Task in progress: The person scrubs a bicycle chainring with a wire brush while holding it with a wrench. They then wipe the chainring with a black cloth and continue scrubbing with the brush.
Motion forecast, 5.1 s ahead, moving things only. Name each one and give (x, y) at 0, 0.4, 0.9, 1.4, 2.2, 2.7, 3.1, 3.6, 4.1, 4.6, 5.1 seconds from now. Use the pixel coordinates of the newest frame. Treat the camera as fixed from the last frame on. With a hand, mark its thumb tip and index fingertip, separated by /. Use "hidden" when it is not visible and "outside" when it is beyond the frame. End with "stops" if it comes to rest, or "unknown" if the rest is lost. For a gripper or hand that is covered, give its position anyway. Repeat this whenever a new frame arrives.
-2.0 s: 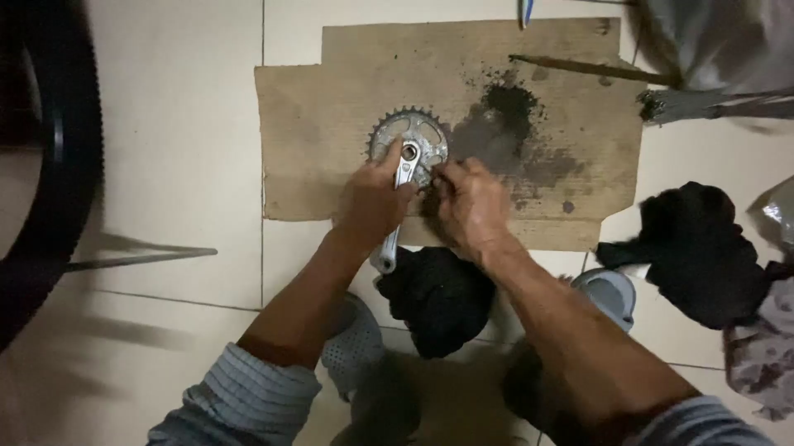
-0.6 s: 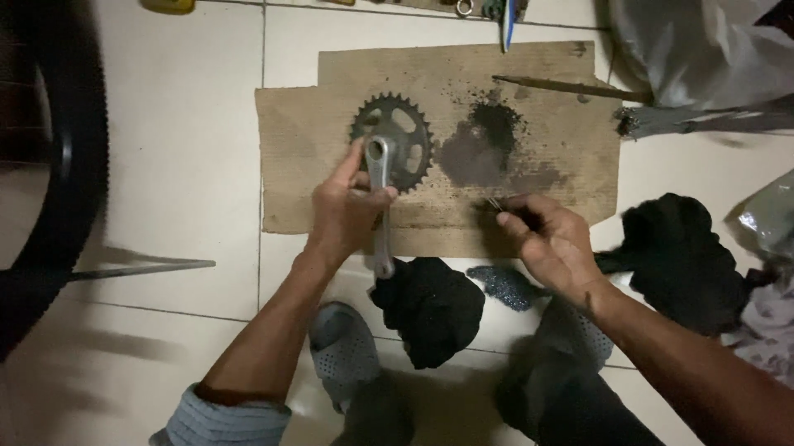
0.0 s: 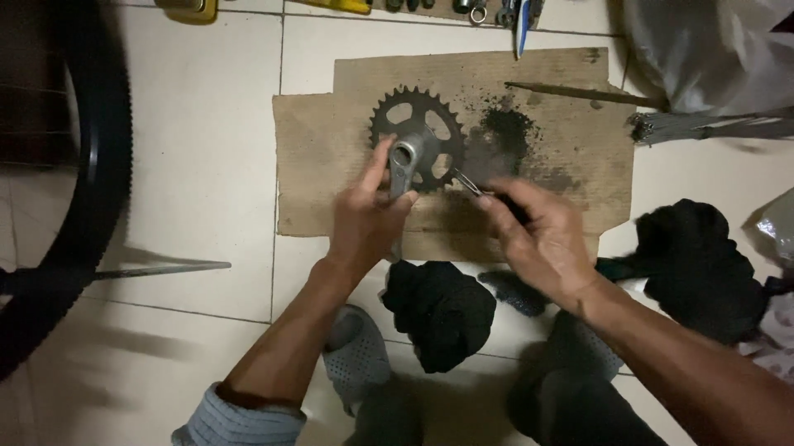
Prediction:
silver crank arm with chainring: (407, 156) (405, 160) (404, 158) (395, 162) (403, 169) (403, 170) (384, 173) (400, 175) stops
black-handled metal tweezers: (496, 202) (460, 193) (450, 190) (440, 186) (443, 184) (439, 183) (465, 199) (440, 198) (435, 197) stops
left hand: (411, 197)/(388, 137) (417, 195)/(378, 140) (421, 198)/(386, 142) (416, 190)/(376, 150) (421, 194)/(396, 190) (423, 190)/(398, 194) (406, 199)/(380, 202) (422, 194)/(391, 196) (430, 198)/(398, 164) (422, 202)/(392, 160) (425, 198)/(391, 157)
right hand: (480, 200)/(474, 188) (449, 195)/(449, 186) (438, 189)/(435, 176) (431, 192)/(429, 175) (433, 184)/(429, 172) (428, 184)/(427, 175) (451, 204)/(455, 204) (430, 199)/(428, 191) (426, 195)/(425, 189) stops

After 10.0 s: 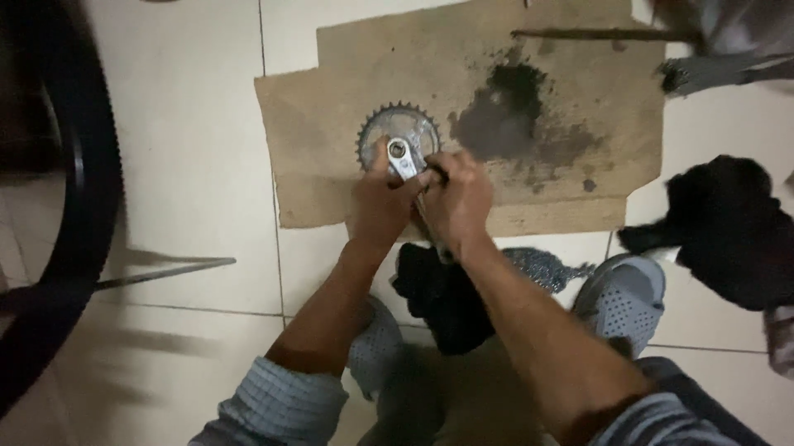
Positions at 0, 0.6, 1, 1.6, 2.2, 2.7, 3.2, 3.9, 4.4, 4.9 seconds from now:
black-handled metal tweezers: (440, 173) (439, 166) (438, 166) (441, 164) (439, 164) (435, 164) (439, 167) (440, 157) (440, 161) (451, 148)
right hand: (431, 178)/(427, 165) (431, 168)/(431, 160) (431, 168)/(434, 160) (434, 162)/(435, 155) (434, 163)/(433, 158) (431, 165)/(429, 161) (432, 166)/(431, 160) (433, 157)/(432, 153) (431, 159)/(427, 153) (448, 149)/(448, 141)

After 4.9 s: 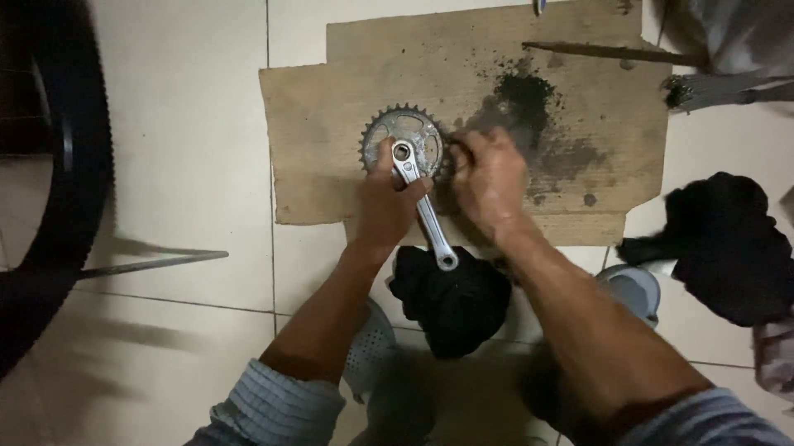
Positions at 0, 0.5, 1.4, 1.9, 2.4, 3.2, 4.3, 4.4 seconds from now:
silver crank arm with chainring: (404, 160) (392, 161) (340, 174) (336, 174) (378, 165) (407, 168) stops
black-handled metal tweezers: (464, 152) (549, 184) (554, 202) stops
steel wool scrubber: (564, 276) (564, 276) (476, 220) (415, 172) (471, 124) (418, 153) stops
left hand: (426, 174)/(387, 134) (409, 182)/(383, 140) (362, 189)/(334, 155) (362, 191)/(324, 153) (406, 188)/(372, 146) (420, 187)/(395, 138) stops
right hand: (455, 152)/(456, 145) (544, 186)/(553, 181) (489, 242)/(489, 196) (441, 206)/(438, 169) (498, 136)/(505, 107) (434, 172)/(427, 126) (426, 164)/(427, 141) (427, 157)/(425, 141)

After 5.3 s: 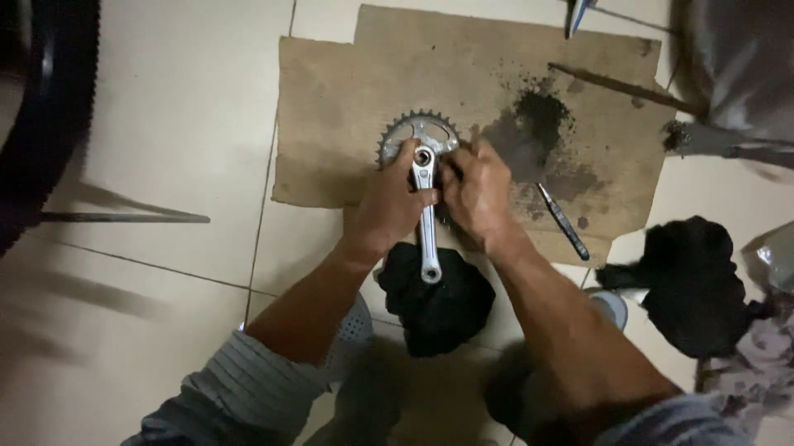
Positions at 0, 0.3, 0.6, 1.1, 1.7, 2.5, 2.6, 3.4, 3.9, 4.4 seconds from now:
right hand: (445, 169)/(446, 163) (452, 154)/(461, 140) (438, 155)/(440, 150) (440, 151)/(439, 144) (446, 162)/(443, 152) (446, 168)/(441, 156) (441, 177)/(437, 168) (448, 155)/(447, 147) (441, 180)/(437, 173) (449, 156)/(453, 148)

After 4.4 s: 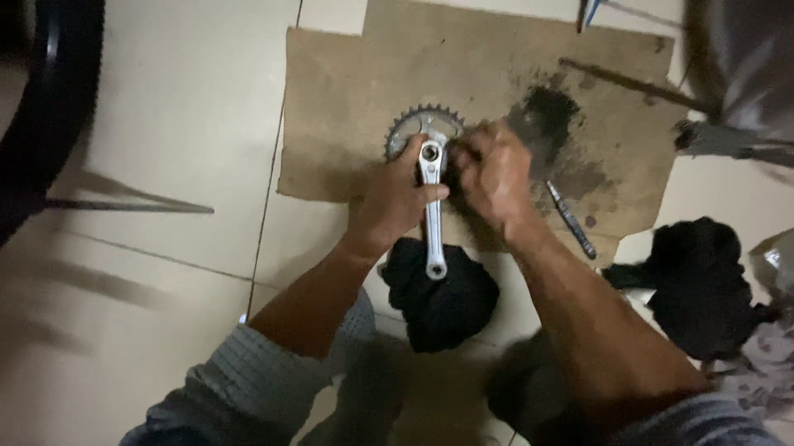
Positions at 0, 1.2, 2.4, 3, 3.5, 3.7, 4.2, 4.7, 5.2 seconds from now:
silver crank arm with chainring: (429, 160) (428, 163) (431, 162) (449, 157) (456, 160) (461, 163) (461, 172) (434, 173) (431, 171)
steel wool scrubber: (457, 161) (453, 173) (467, 176) (605, 358) (548, 350) (539, 347) (560, 331) (547, 282) (494, 187)
left hand: (451, 185)/(428, 134) (446, 184)/(425, 135) (454, 191)/(429, 135) (458, 196)/(431, 130) (481, 196)/(435, 146) (496, 202)/(450, 148) (449, 215)/(469, 154) (436, 173)/(439, 176) (430, 194)/(413, 158)
right hand: (457, 154)/(461, 146) (447, 175)/(448, 172) (458, 178)/(464, 174) (603, 304)/(604, 279) (501, 291)/(501, 238) (495, 291)/(494, 251) (516, 275)/(504, 248) (511, 245)/(511, 223) (476, 183)/(496, 184)

